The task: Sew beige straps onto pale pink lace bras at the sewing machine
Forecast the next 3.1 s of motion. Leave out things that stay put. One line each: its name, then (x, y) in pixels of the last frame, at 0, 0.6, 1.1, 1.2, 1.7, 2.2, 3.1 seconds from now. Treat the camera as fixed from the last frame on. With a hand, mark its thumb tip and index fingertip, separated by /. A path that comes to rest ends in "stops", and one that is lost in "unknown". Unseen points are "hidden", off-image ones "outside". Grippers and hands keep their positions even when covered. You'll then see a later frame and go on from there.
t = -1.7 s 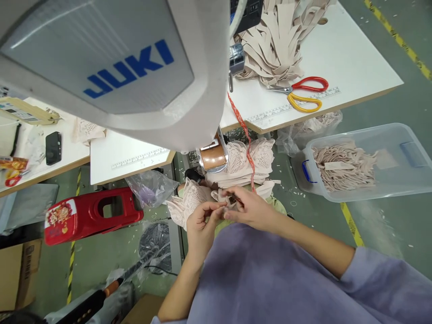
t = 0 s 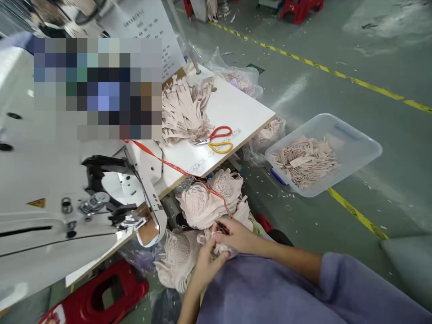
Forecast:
pale pink lace bra: (217, 243) (219, 245) (234, 237) (233, 241) (229, 243) (194, 248) (205, 269)
left hand: (227, 253)/(225, 238) (211, 250)/(211, 254) (223, 231)/(223, 225) (238, 228)/(238, 227) (224, 225)/(229, 230) (182, 232)/(187, 236) (183, 245)/(184, 231)
right hand: (212, 238)/(214, 237) (239, 204)/(241, 206) (233, 210)/(236, 214) (230, 214)/(234, 216) (232, 223)/(232, 215) unknown

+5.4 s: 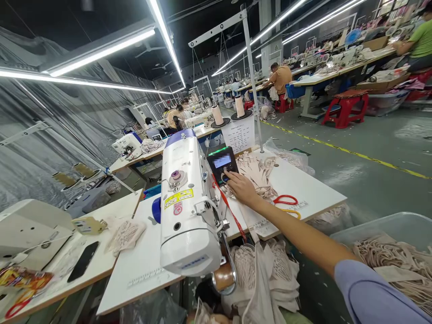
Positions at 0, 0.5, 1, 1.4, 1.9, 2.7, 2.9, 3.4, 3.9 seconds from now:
right hand: (228, 184)/(226, 187) (228, 183)/(225, 188) (249, 254)/(245, 252) (264, 291)/(265, 288) (259, 283)/(260, 291) (248, 316)/outside (245, 311)/(247, 322) (244, 282)/(245, 297) (240, 305)/outside

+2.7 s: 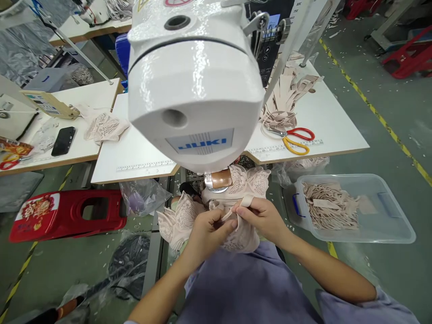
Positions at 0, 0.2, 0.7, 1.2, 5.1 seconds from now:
pale pink lace bra: (240, 234) (245, 233) (231, 229) (234, 233) (227, 218)
left hand: (236, 221)/(224, 232) (236, 219)/(230, 228) (222, 208)/(231, 207) (227, 220)/(233, 220) (219, 182)/(225, 180)
right hand: (235, 209)/(231, 216) (234, 206)/(232, 212) (243, 187)/(236, 197) (236, 202)/(233, 215) unknown

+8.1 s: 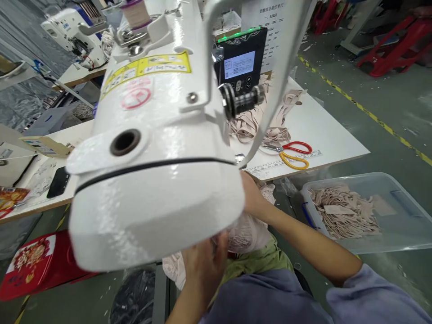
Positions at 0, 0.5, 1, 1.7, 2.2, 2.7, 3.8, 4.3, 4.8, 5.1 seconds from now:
pale pink lace bra: (246, 236) (231, 237) (229, 231) (248, 251) (266, 269) (262, 271) (253, 210) (247, 213) (236, 213) (247, 209)
left hand: (221, 230)/(215, 213) (217, 224)/(203, 214) (223, 224)/(202, 213) (222, 238)/(218, 233) (239, 249)/(241, 250) (232, 246)/(234, 263) (191, 226)/(199, 222) (229, 235)/(229, 218) unknown
right hand: (219, 184)/(219, 185) (227, 211)/(234, 206) (227, 216)/(235, 208) (241, 222)/(236, 219) (249, 249)/(249, 253) (244, 255)/(248, 259) (323, 198)/(324, 200) (235, 203)/(233, 197) (228, 216)/(230, 201) (213, 298)/(201, 269)

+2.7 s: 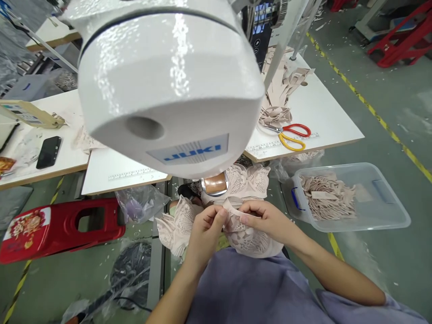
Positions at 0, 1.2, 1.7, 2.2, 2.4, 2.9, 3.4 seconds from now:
pale pink lace bra: (251, 237) (247, 188) (240, 192) (230, 191) (240, 188) stops
pale pink lace bra: (177, 225) (177, 225) (177, 225) (175, 229) (175, 231) (181, 253) (275, 238)
left hand: (227, 210)/(228, 225) (187, 198)/(195, 195) (223, 209)/(223, 194) unknown
right hand: (237, 217)/(240, 222) (314, 173)/(314, 176) (230, 181)/(228, 176) (223, 191)/(225, 178) (205, 258)/(195, 236) (199, 273)/(214, 261) (309, 275)/(285, 249)

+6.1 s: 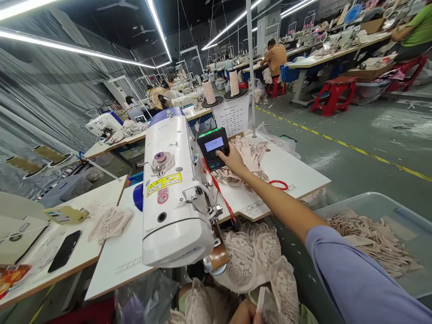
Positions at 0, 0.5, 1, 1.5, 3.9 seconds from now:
pale pink lace bra: hidden (271, 306) (262, 320) (252, 294) (232, 296)
beige strap: hidden (254, 184) (253, 207) (241, 234) hidden
right hand: (217, 150)/(221, 148) (250, 198)/(253, 201) (246, 225)/(249, 231) (236, 239)/(238, 239) (213, 232)/(219, 232)

